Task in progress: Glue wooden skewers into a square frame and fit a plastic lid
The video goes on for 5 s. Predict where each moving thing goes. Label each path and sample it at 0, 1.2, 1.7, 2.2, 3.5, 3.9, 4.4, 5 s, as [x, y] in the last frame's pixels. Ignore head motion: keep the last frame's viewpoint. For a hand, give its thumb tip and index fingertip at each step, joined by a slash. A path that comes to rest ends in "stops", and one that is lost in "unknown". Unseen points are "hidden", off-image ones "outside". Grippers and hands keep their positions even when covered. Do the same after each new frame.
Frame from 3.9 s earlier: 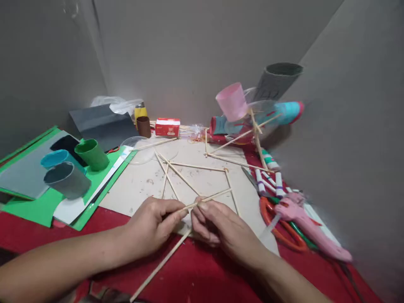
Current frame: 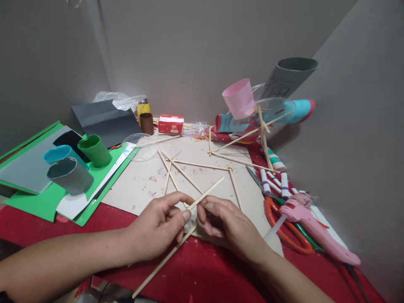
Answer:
wooden skewer: [182, 215] [179, 222] [167, 213] [163, 214] [164, 205] [167, 191] [179, 187] [237, 216]
wooden skewer: [169, 256] [169, 256] [169, 256] [169, 256] [201, 271] [234, 265] [247, 246] [238, 236]
left hand: [192, 212]/[195, 208] [196, 214]/[204, 217] [185, 198]/[189, 205] [183, 206]/[181, 201] [187, 198]/[185, 193] [189, 182]/[190, 186] [193, 186]/[205, 180] [224, 171]/[212, 183]
right hand: [201, 203]/[204, 222] [202, 206]/[212, 226] unknown

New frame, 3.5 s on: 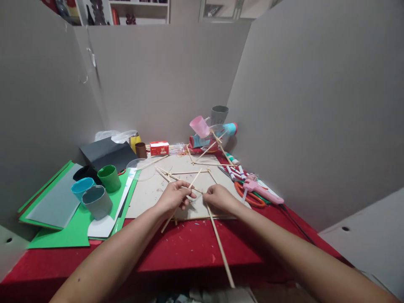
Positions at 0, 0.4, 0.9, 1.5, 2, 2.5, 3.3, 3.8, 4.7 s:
wooden skewer: [182, 200] [183, 187] [190, 182] [224, 188] [225, 192] [185, 190] [193, 182] [184, 172] [184, 173]
wooden skewer: [218, 240] [230, 207] [231, 194] [228, 197] [226, 195] [221, 180] [223, 187] [211, 178] [209, 176]
left hand: [196, 189]/[192, 188] [195, 176]/[195, 181] [198, 179]/[202, 175] [210, 166]/[206, 176] [206, 166]/[204, 172] [199, 166]/[198, 170] [205, 169]/[200, 181] [195, 160]/[193, 171] [192, 156]/[193, 163]
right hand: [204, 196]/[207, 201] [212, 169]/[214, 171] [204, 172]/[210, 178] [208, 171]/[206, 177] [207, 173]/[198, 172] [207, 173]/[206, 174] [207, 178]/[205, 181] stops

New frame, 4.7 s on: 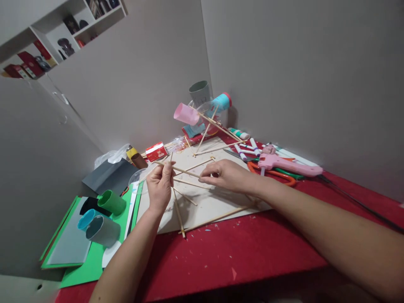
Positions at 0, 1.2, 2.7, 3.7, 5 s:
wooden skewer: [167, 183] [171, 207] [182, 225] [183, 233] [189, 221]
wooden skewer: [199, 177] [215, 203] [225, 216] [236, 222] [233, 214]
pink hot glue gun: [284, 164] [284, 164] [289, 142] [210, 172] [213, 174]
left hand: [169, 163]/[176, 168] [184, 170]/[186, 175] [194, 184]/[195, 197] [197, 188]/[199, 200] [201, 193]/[202, 201]
right hand: [200, 179]/[200, 183] [191, 189]/[197, 197] [286, 148]/[286, 141] [196, 186]/[206, 190] [199, 191]/[207, 187]

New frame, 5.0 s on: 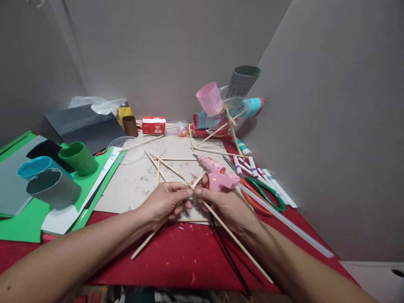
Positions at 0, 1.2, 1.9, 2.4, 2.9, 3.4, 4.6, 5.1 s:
wooden skewer: [169, 215] [164, 220] [164, 219] [164, 220] [165, 220] [155, 215] stops
wooden skewer: [224, 226] [220, 229] [223, 229] [220, 228] [194, 218] [207, 224] stops
pink hot glue gun: [219, 176] [210, 180] [210, 181] [214, 181] [223, 181] [232, 181] [225, 193] [220, 196]
left hand: [197, 191]/[192, 199] [189, 183]/[185, 200] [187, 191]/[185, 202] [195, 190]/[185, 201] [184, 199]/[178, 207] [180, 189]/[175, 202] [180, 187]/[174, 192] [179, 189]/[174, 191]
right hand: [195, 188]/[202, 185] [190, 192]/[192, 188] [188, 194]/[192, 192] [189, 193]/[194, 193] unknown

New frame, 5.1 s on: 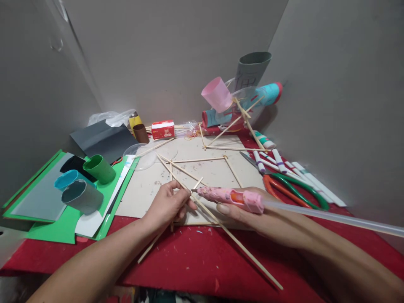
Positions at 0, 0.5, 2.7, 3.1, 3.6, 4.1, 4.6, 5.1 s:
wooden skewer: [172, 219] [172, 219] [172, 218] [173, 218] [171, 217] [165, 213] [162, 214] [164, 219]
wooden skewer: [224, 228] [223, 226] [215, 228] [218, 228] [219, 228] [214, 218] [209, 215] [211, 227]
pink hot glue gun: [232, 198] [233, 200] [232, 202] [232, 202] [231, 202] [235, 181] [243, 185] [228, 198]
left hand: [192, 192]/[187, 194] [191, 193]/[187, 193] [191, 191]/[186, 195] [191, 191]/[186, 195] [188, 189]/[184, 194] [179, 182]/[177, 187] [176, 180]/[173, 185] [180, 185]/[177, 190]
right hand: [217, 207]/[200, 194] [216, 210]/[207, 205] [218, 211]/[203, 201] [217, 211]/[203, 201] [215, 210]/[200, 194] [221, 184]/[222, 183] [235, 189]/[249, 188] [200, 214]/[200, 189]

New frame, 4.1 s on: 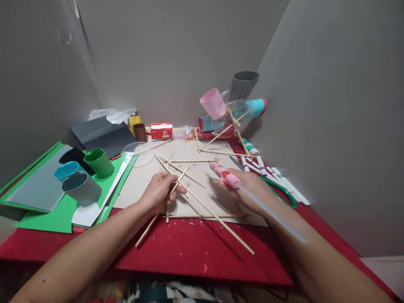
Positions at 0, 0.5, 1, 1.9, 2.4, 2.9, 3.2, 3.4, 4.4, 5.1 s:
wooden skewer: [207, 210] [204, 206] [205, 216] [208, 201] stops
pink hot glue gun: [227, 178] [234, 182] stops
left hand: [178, 177]/[176, 182] [175, 176]/[173, 180] [179, 179]/[176, 184] [178, 185]/[178, 187] [179, 187]/[179, 189] [178, 189]/[179, 188] [180, 192]/[183, 195] [180, 193]/[185, 198] [183, 182]/[183, 193] [186, 178]/[182, 186]
right hand: [214, 181]/[215, 181] [226, 187]/[237, 187] [197, 204]/[197, 183] [196, 198]/[193, 192] [197, 198]/[192, 193] [199, 200]/[192, 195] [199, 202]/[190, 195] [197, 202]/[188, 196] [196, 201]/[189, 195] [195, 198]/[189, 194]

